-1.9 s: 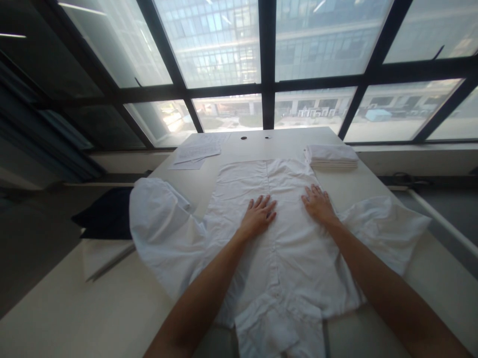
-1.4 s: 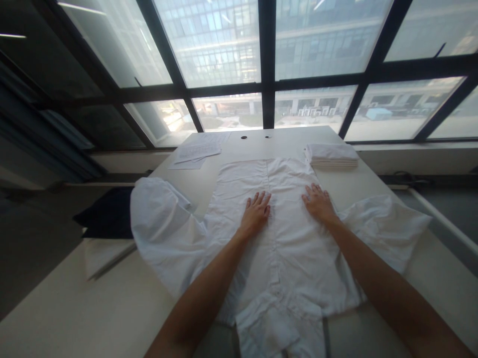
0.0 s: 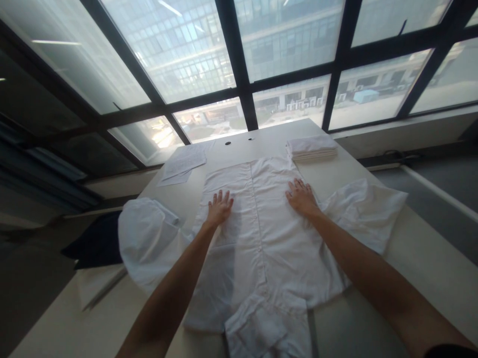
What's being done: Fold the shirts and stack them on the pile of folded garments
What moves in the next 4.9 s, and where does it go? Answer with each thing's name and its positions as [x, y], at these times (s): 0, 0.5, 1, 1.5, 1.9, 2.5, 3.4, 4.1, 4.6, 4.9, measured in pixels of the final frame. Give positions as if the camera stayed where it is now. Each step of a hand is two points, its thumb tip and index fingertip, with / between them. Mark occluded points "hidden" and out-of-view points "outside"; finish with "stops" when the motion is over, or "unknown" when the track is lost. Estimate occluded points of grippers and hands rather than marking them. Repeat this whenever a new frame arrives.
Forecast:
left hand: [232, 199]/[228, 192] [254, 197]/[250, 188] unknown
right hand: [287, 191]/[289, 182] [288, 191]/[290, 182] [289, 192]/[290, 183] [289, 192]/[290, 183] [286, 193]/[286, 184] [272, 180]/[274, 172] [271, 203]/[272, 191] [272, 174]/[272, 166] [255, 180]/[255, 172] [250, 179]/[251, 171]

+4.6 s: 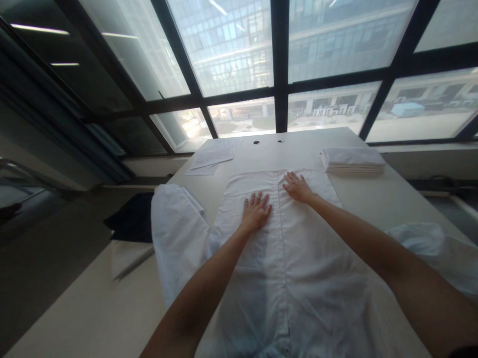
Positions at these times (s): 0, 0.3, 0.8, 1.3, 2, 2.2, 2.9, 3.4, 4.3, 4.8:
right hand: [285, 185]/[284, 176] [279, 182]/[280, 175] [280, 185]/[279, 177] [279, 186]/[279, 178] [289, 213]/[289, 201] [316, 225]/[315, 211] [319, 226]/[319, 212] [339, 228]/[330, 219] [438, 301]/[434, 308] [441, 283]/[441, 291]

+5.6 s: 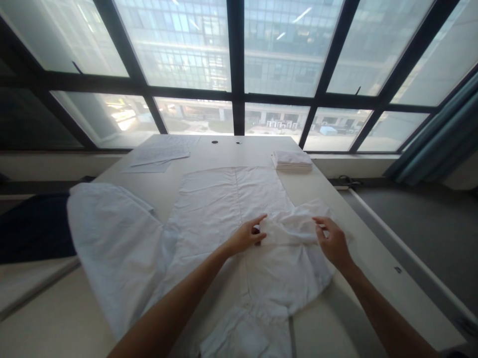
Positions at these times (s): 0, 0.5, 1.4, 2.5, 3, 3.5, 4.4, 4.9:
left hand: [268, 235]/[267, 213] [245, 209]/[241, 196] [232, 204]/[228, 193] [205, 182]/[205, 172] [203, 176]/[202, 168] [213, 184]/[212, 173] [287, 242]/[296, 230] [265, 221]/[268, 208]
right hand: [317, 226]/[312, 219] [342, 222]/[342, 215] [328, 247]/[322, 225] [290, 211]/[283, 210] [291, 213]/[288, 209] [297, 214]/[290, 209] [286, 233]/[282, 218] [287, 228]/[289, 215]

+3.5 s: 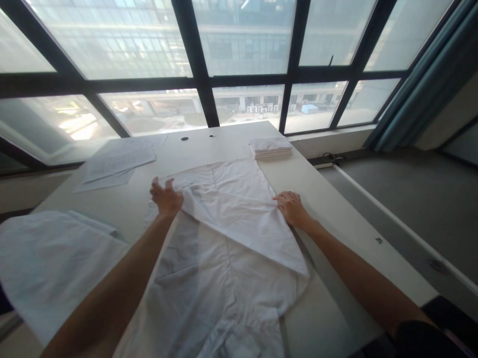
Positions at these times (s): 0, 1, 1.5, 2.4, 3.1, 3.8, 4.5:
left hand: [184, 189]/[181, 178] [272, 238]/[280, 222] [248, 219]/[249, 204] [180, 185]/[173, 190] [205, 193]/[203, 185] stops
right hand: [280, 206]/[272, 201] [269, 229]/[265, 213] [271, 222]/[273, 207] [271, 223]/[271, 207] [267, 232]/[269, 215] [271, 213]/[271, 200] [272, 256]/[260, 238]

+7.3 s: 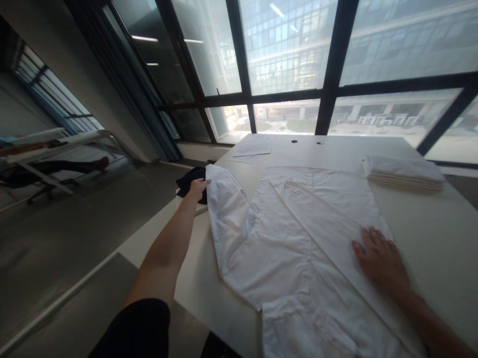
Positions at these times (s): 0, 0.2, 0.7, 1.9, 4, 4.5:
white long-sleeved shirt: [308, 252] [308, 252] [311, 252] [312, 251] [317, 246] [316, 245]
left hand: [214, 178]/[211, 177] [210, 168]/[211, 170] [289, 204]/[292, 179] [230, 250]/[226, 234] [250, 216]/[255, 209] [256, 260]/[260, 237]

